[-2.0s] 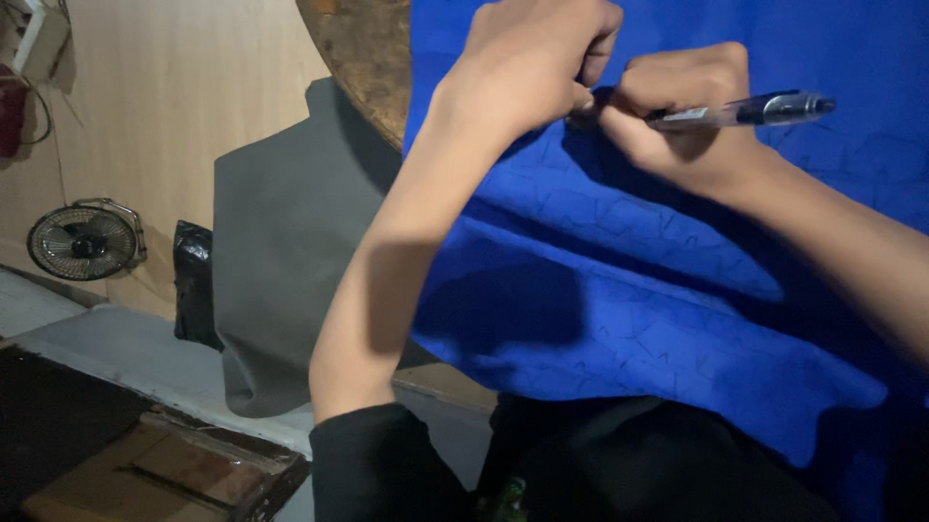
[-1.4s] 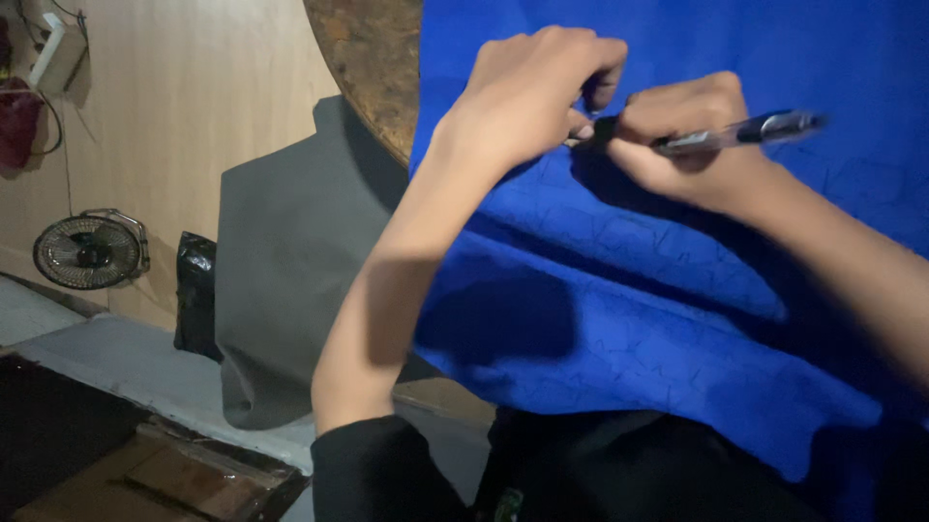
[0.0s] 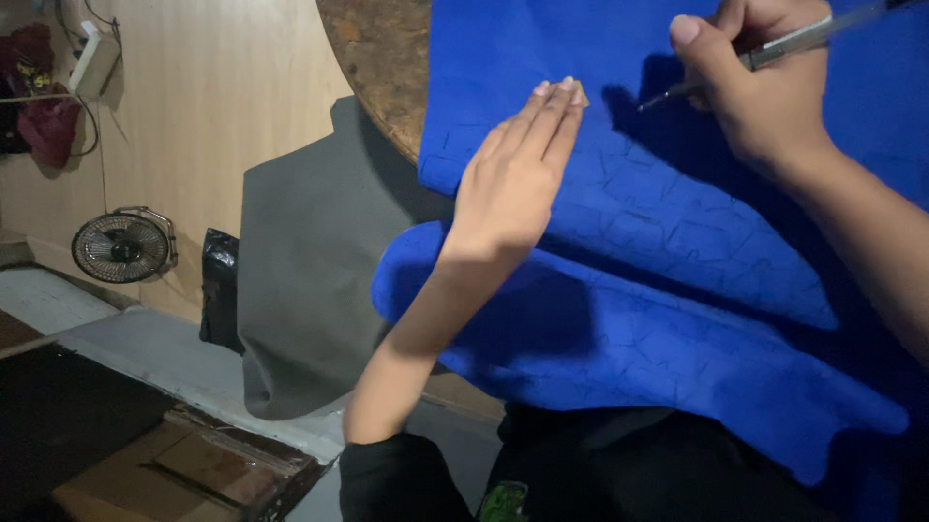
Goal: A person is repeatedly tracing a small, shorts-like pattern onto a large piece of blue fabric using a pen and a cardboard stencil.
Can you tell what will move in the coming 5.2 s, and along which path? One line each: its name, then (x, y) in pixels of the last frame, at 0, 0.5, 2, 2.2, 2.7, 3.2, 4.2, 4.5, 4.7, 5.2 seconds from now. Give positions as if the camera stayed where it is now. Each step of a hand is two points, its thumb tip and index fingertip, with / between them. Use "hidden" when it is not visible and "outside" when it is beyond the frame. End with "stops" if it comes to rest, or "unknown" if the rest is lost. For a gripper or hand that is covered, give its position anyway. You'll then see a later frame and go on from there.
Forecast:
black and clear pen: (777, 49) (775, 46) (827, 72) (797, 55) (736, 64) (754, 72) (725, 110) (728, 111) (722, 97) (673, 66)
small shorts-shaped cardboard stencil: (575, 96) (557, 123) (607, 136) (549, 126) (559, 122) (576, 130) (575, 133) stops
left hand: (552, 155)/(578, 97) (543, 176)/(562, 123) (580, 166)/(604, 146) (539, 177)/(590, 117) (557, 174)/(579, 136) (572, 176)/(596, 147) (575, 181)/(590, 157) (578, 174)/(589, 155) (589, 185)/(594, 155) (584, 175)/(587, 162)
right hand: (677, 14)/(723, 68) (676, 7)/(701, 57) (731, 33)/(767, 85) (667, 63)/(715, 95) (607, 47)/(640, 71) (611, 69)/(657, 81) (609, 97)/(675, 136) (616, 115)/(682, 135) (615, 83)/(666, 120) (585, 83)/(621, 106)

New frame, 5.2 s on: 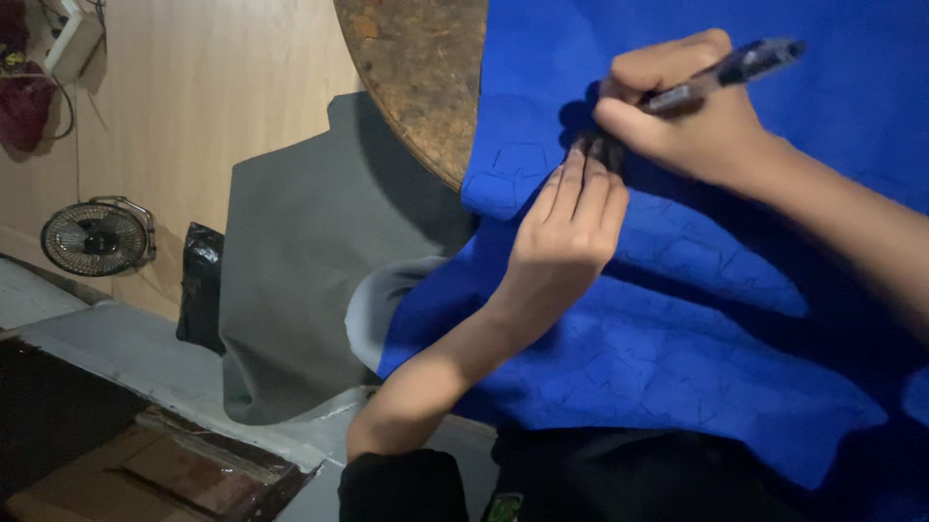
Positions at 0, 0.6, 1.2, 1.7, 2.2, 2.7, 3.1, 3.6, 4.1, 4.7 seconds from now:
black and clear pen: (703, 84) (700, 71) (655, 86) (656, 82) (782, 29) (690, 149) (675, 147) (658, 140) (712, 148) (701, 165)
small shorts-shaped cardboard stencil: (597, 148) (595, 149) (611, 172) (614, 173) (605, 154) (585, 131) (583, 131) (585, 136) stops
left hand: (607, 188)/(609, 175) (610, 185)/(608, 167) (626, 201)/(617, 207) (628, 200)/(629, 228) (566, 152)/(597, 155) (575, 135)/(566, 63) (566, 130)/(561, 69) (556, 90)/(560, 58) (582, 149)/(559, 58) (572, 121)/(581, 57)
right hand: (611, 96)/(647, 121) (605, 95)/(628, 120) (573, 116)/(618, 131) (577, 101)/(627, 124) outside/(749, 36) (574, 147)/(636, 167) (574, 150)/(611, 166) (552, 152)/(604, 157) (604, 133)/(662, 167) (595, 144)/(644, 170)

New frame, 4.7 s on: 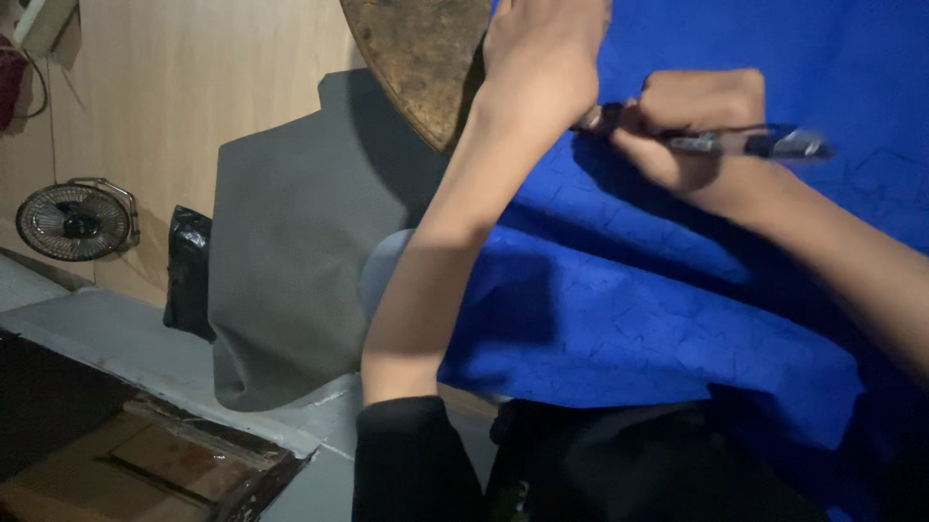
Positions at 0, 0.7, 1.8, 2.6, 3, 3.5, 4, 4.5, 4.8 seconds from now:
black and clear pen: (718, 142) (724, 143) (776, 94) (851, 27) (857, 15) (820, 13) (836, 72) (842, 80) (787, 53)
small shorts-shaped cardboard stencil: (597, 120) (606, 120) (605, 125) (614, 82) (602, 59) (564, 95) (587, 120) (612, 147) (609, 150)
left hand: (579, 98)/(591, 30) (598, 94)/(601, 110) (596, 123)/(603, 103) (594, 31)/(606, 30) (601, 70)/(596, 39) (570, 47)/(574, 31) (606, 117)/(585, 98) (614, 146)/(612, 138) (613, 149)/(612, 139)
right hand: (609, 120)/(658, 148) (616, 122)/(659, 157) (664, 101)/(707, 128) outside/(798, 27) outside/(807, 17) outside/(771, 30) (738, 40)/(791, 83) (728, 57)/(775, 109) (626, 34)/(673, 54)

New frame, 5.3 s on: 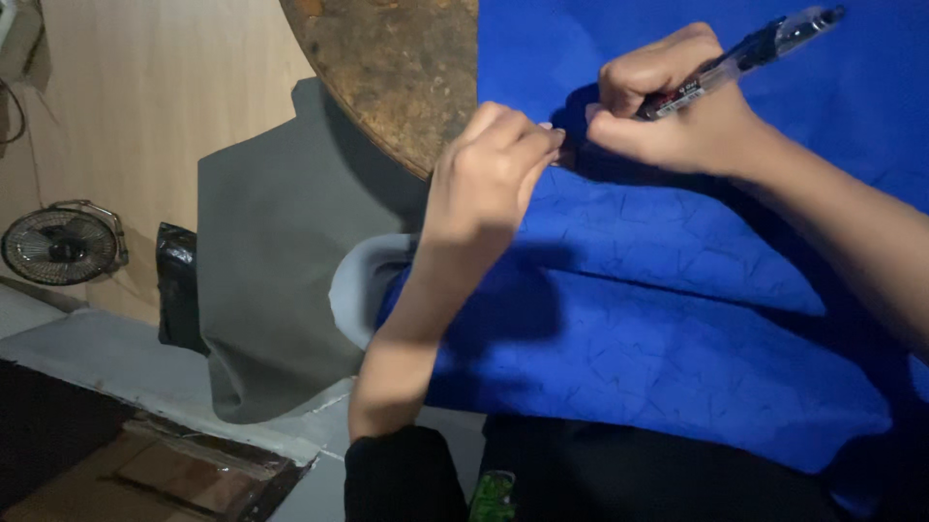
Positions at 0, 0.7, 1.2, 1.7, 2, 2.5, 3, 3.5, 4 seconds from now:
black and clear pen: (714, 75) (673, 75) (681, 83) (689, 95) (693, 94) (690, 77) (659, 74) (661, 71) (659, 64)
left hand: (554, 148)/(561, 136) (545, 165)/(547, 157) (496, 171)/(540, 150) (520, 183)/(549, 160) (535, 179)/(548, 177) (543, 181)/(553, 183) (549, 206)/(557, 163) (549, 206)/(554, 160) (521, 214)/(547, 173)
right hand: (586, 107)/(652, 122) (569, 107)/(647, 101) (568, 109)/(643, 118) (556, 115)/(633, 133) (552, 123)/(633, 135) (573, 101)/(628, 122) (536, 84)/(622, 106) (554, 109)/(615, 116) (546, 86)/(612, 105)

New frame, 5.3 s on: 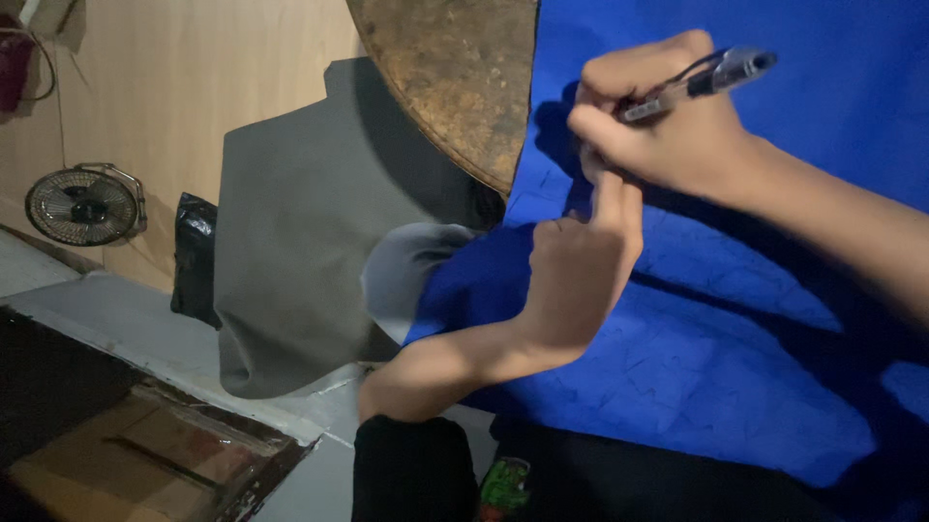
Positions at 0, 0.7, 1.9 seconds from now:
black and clear pen: (675, 93) (727, 41) (674, 144)
left hand: (573, 211)/(607, 206) (574, 173)/(593, 158) (548, 122)/(568, 86)
right hand: (588, 105)/(609, 135) (650, 25)/(684, 64) (556, 130)/(611, 160)

